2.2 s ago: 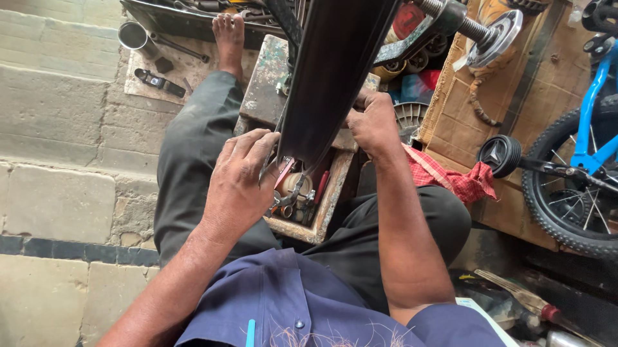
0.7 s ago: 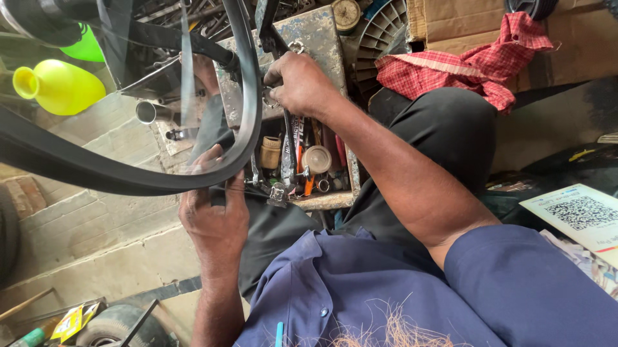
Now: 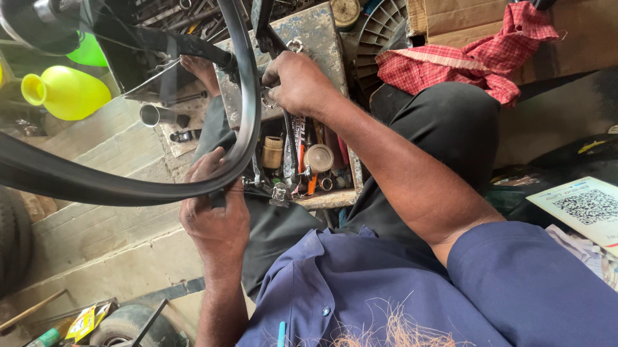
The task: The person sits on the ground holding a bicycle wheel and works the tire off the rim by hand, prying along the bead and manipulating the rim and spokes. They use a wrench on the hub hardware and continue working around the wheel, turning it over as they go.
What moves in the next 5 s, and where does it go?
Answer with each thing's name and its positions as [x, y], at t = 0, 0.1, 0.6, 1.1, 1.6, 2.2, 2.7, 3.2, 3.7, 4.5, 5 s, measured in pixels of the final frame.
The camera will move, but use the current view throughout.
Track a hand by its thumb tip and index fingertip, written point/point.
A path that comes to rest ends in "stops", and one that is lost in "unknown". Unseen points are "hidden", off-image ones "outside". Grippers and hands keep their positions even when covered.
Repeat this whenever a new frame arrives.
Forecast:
black spoked bicycle wheel rim: [130, 101] [130, 101] [140, 98] [141, 98] [138, 99] [136, 102] [133, 104] [138, 103] [137, 105] [142, 106] [97, 134]
small round metal spoke wrench: [267, 97] [267, 97] [266, 98] [267, 98] [265, 98] [264, 100] [263, 100] [263, 100] [263, 100] [263, 100] [225, 113]
left hand: [238, 173]/[219, 153] [236, 173]/[223, 156] [167, 222]/[120, 196] [188, 197]/[163, 177] [162, 192]/[141, 189] [231, 171]/[223, 155] [224, 173]/[219, 155] [211, 171]/[207, 162] [226, 167]/[227, 153] [179, 200]/[166, 191] [145, 210]/[139, 200]
right hand: [268, 96]/[264, 83] [268, 96]/[263, 84] [273, 94]/[266, 81] [275, 94]/[265, 83] [271, 95]/[263, 82] [269, 97]/[262, 85] [269, 97]/[262, 86] [269, 97]/[261, 84] [267, 98]/[262, 86] [270, 96]/[263, 86] [223, 110]/[218, 99]

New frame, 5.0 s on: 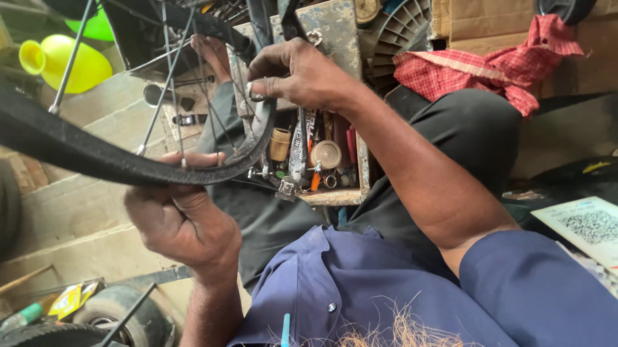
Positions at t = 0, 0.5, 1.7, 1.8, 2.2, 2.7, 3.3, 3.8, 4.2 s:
black spoked bicycle wheel rim: [140, 92] [126, 107] [48, 89] [28, 71] [61, 35] [96, 90] [77, 109] [104, 108] [146, 97]
small round metal spoke wrench: [255, 91] [243, 110] [231, 137] [238, 131] [242, 112] [249, 107] [237, 111] [255, 103] [249, 108]
left hand: [182, 176]/[172, 167] [113, 167]/[117, 145] outside/[12, 63] outside/[18, 64] [112, 153]/[105, 110] [107, 163]/[106, 121] [20, 130]/[54, 90] [97, 161]/[108, 115] [192, 180]/[178, 136]
right hand: [254, 87]/[249, 76] [247, 110]/[245, 101] [229, 150]/[220, 127] [234, 137]/[236, 116] [239, 113]/[239, 95] [249, 107]/[245, 93] [233, 127]/[225, 101] [253, 95]/[245, 80] [247, 107]/[243, 93]

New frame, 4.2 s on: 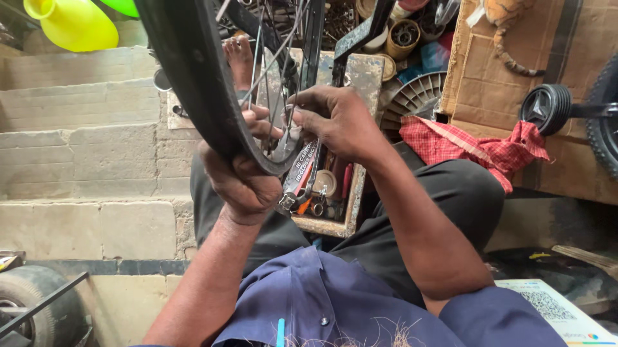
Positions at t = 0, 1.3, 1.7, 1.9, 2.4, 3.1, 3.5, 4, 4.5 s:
black spoked bicycle wheel rim: [237, 72] [237, 87] [236, 88] [236, 89] [236, 90] [232, 98] [233, 90] [218, 80] [219, 78]
small round metal spoke wrench: [294, 116] [296, 101] [303, 108] [298, 110] [297, 110] [289, 127] [314, 91] [319, 83] [319, 80]
left hand: [250, 160]/[243, 117] [258, 161]/[249, 124] [257, 161]/[248, 123] [258, 160]/[245, 119] [255, 161]/[251, 120] [220, 125]/[235, 83] [162, 82]/[210, 46] [270, 86]/[285, 81] [83, 35]/[108, 3]
right hand: [295, 114]/[291, 101] [296, 104]/[298, 106] [299, 106]/[292, 92] [308, 124]/[293, 98] [281, 108]/[312, 114] [283, 131]/[292, 124] [313, 83]/[311, 74] [310, 83]/[319, 64] [303, 85]/[315, 70]

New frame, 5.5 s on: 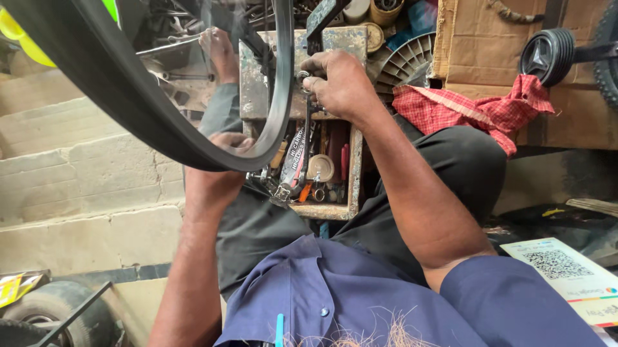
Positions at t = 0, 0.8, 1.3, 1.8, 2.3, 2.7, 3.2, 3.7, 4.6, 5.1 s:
black spoked bicycle wheel rim: [164, 77] [162, 73] [181, 70] [183, 68] [193, 69] [215, 75] [205, 78] [183, 78] [171, 84] [169, 92]
small round metal spoke wrench: [303, 81] [299, 95] [299, 96] [297, 95] [299, 94] [298, 96] [297, 96] [296, 97] [282, 95] [274, 103]
left hand: [248, 147]/[244, 141] [259, 157]/[253, 133] [273, 159]/[263, 134] [269, 159]/[263, 138] [246, 160]/[245, 145] [214, 177]/[172, 148] [204, 160]/[187, 155] [263, 156]/[263, 136] [254, 89]/[262, 74] [257, 88]/[258, 76]
right hand: [305, 81]/[301, 67] [299, 94]/[299, 80] [300, 96]/[298, 82] [298, 95]/[297, 81] [298, 96]/[297, 83] [299, 98]/[297, 83] [297, 97]/[297, 83] [298, 99]/[296, 84] [284, 94]/[277, 80] [280, 111]/[280, 93]

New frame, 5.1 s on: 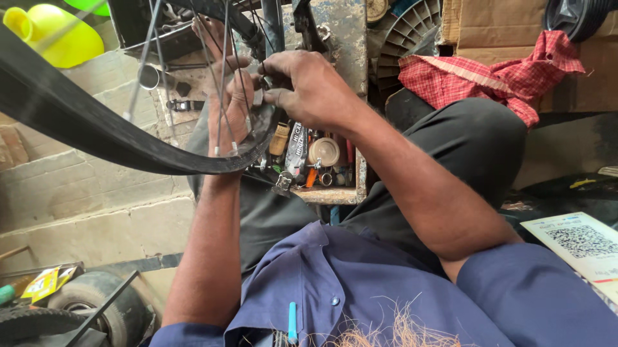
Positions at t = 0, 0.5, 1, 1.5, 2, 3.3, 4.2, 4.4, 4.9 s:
small round metal spoke wrench: [261, 87] [265, 77] [263, 69] [267, 69] [261, 81] [265, 90] [265, 102] [262, 106] [270, 93]
left hand: [239, 71]/[242, 57] [242, 70]/[256, 65] [241, 79]/[243, 71] [224, 89]/[232, 80] [241, 75]/[265, 73] [266, 97]/[241, 88] [249, 114]/[252, 92] [261, 114]/[262, 100] [240, 101]/[240, 89]
right hand: [267, 95]/[266, 74] [270, 88]/[269, 58] [271, 72]/[262, 51] [272, 76]/[262, 56] [268, 94]/[266, 72] [267, 106]/[260, 81] [276, 115]/[258, 92] [278, 117]/[260, 94] [280, 89]/[265, 77]

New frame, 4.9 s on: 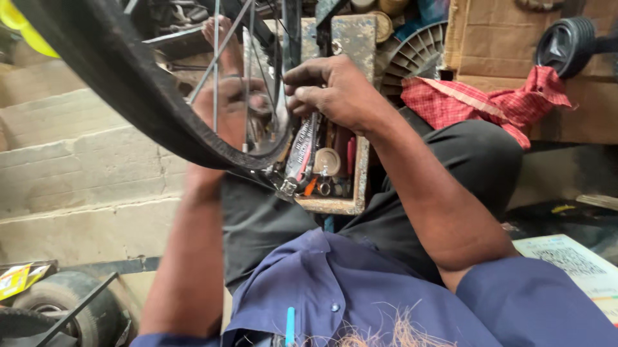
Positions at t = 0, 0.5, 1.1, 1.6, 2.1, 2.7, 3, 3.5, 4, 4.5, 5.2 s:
black spoked bicycle wheel rim: [169, 79] [162, 72] [181, 79] [180, 80] [175, 83] [189, 90] [184, 84] [178, 82] [179, 86] [185, 87] [185, 87]
small round metal spoke wrench: [289, 94] [295, 84] [281, 104] [277, 115] [285, 99] [307, 50] [284, 95] [290, 66] [282, 81] [304, 59] [284, 86]
left hand: [261, 99]/[261, 87] [277, 108]/[289, 83] [269, 99]/[272, 84] [284, 132]/[296, 105] [282, 82]/[279, 81] [258, 92]/[261, 67] [269, 87]/[278, 90] [258, 87]/[246, 65] [272, 78]/[278, 71] [253, 71]/[242, 56] [264, 68]/[263, 72]
right hand: [300, 91]/[285, 79] [301, 88]/[292, 66] [277, 106]/[269, 85] [280, 125]/[283, 113] [294, 107]/[282, 84] [308, 54]/[302, 41] [289, 104]/[286, 80] [295, 70]/[293, 49] [290, 87]/[281, 65] [298, 60]/[300, 55] [286, 97]/[285, 67]

